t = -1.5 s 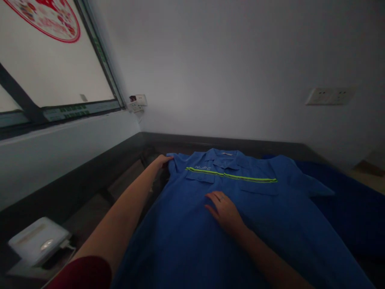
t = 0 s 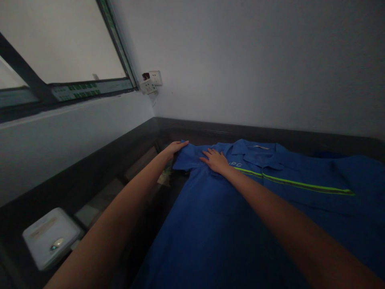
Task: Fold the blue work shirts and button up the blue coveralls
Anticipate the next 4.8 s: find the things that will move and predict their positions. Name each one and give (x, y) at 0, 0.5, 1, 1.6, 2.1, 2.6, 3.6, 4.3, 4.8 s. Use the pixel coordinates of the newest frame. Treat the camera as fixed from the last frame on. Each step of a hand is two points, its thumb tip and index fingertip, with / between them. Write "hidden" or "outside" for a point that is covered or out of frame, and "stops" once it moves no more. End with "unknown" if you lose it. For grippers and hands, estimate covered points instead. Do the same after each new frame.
blue work shirt with reflective stripe: (253, 215) (254, 220) (264, 228) (262, 226) (255, 219) (263, 224) (265, 223) (265, 226) (256, 222)
left hand: (190, 143)/(188, 147) (182, 147)/(182, 148) (179, 146)/(175, 137) (328, 205)/(327, 190) (357, 225)/(354, 207) outside/(380, 215) (323, 196)/(315, 184) (292, 173)/(293, 160) unknown
right hand: (200, 158)/(202, 152) (216, 150)/(216, 142) outside outside outside outside (335, 196)/(324, 183) (314, 185)/(312, 175) (236, 178)/(229, 170)

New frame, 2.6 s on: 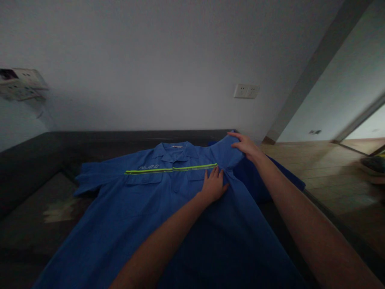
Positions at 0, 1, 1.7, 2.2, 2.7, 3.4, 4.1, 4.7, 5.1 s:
left hand: (228, 185)/(225, 172) (203, 171)/(202, 165) (187, 162)/(188, 153) unknown
right hand: (231, 146)/(227, 134) (211, 168)/(208, 163) (202, 166)/(202, 159) (140, 180)/(135, 174) (106, 181)/(119, 171) (92, 178)/(114, 165) (139, 154)/(143, 147) (135, 169)/(134, 160) (137, 166)/(138, 155)

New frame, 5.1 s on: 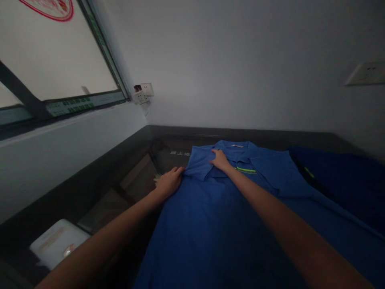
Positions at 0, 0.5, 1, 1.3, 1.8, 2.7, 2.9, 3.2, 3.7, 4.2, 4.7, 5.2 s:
blue work shirt with reflective stripe: (235, 209) (238, 205) (244, 206) (243, 205) (241, 206) (232, 207) (229, 207) (227, 206) (227, 206) (223, 204) (223, 208) (219, 202)
left hand: (180, 177)/(185, 172) (185, 175)/(188, 175) (179, 177)/(183, 176) (180, 178)/(184, 177) (180, 177)/(185, 177) (192, 179)/(191, 168) (191, 180)/(190, 167) (188, 171)/(187, 162) (264, 168)/(265, 162) (290, 163)/(280, 160) (299, 161)/(291, 162) (287, 153)/(283, 155)
right hand: (211, 160)/(211, 150) (195, 147)/(197, 144) (193, 146)/(194, 146) (191, 146)/(193, 148) (192, 146)/(192, 145) (185, 155)/(188, 149) (195, 153)/(198, 147) (252, 166)/(248, 160) outside outside outside (330, 186)/(316, 181)

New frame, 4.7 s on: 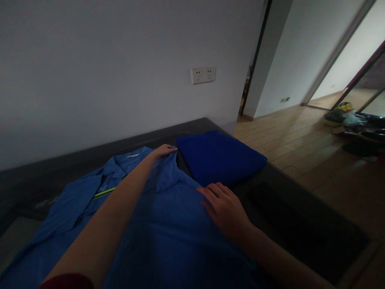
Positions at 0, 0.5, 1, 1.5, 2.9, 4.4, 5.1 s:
blue work shirt with reflective stripe: (141, 225) (137, 221) (139, 222) (137, 222) (138, 223) (120, 279) (133, 257)
left hand: (178, 151)/(174, 153) (171, 146)/(171, 149) (170, 145)/(169, 145) (173, 148)/(171, 143) (177, 150)/(178, 144) outside/(34, 261) outside
right hand: (203, 199)/(195, 189) (182, 167)/(178, 167) (192, 169)/(187, 170) (180, 165)/(177, 163) (212, 204)/(208, 200) outside unknown

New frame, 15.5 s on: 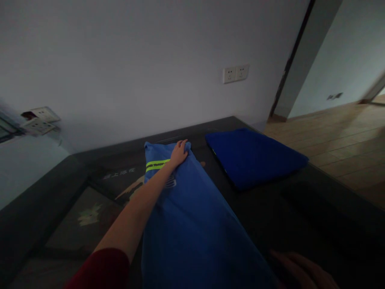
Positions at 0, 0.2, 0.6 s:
blue work shirt with reflective stripe: (186, 213) (184, 209) (181, 203)
left hand: (187, 152)/(188, 140) (189, 152)/(189, 148) (186, 150)/(186, 145)

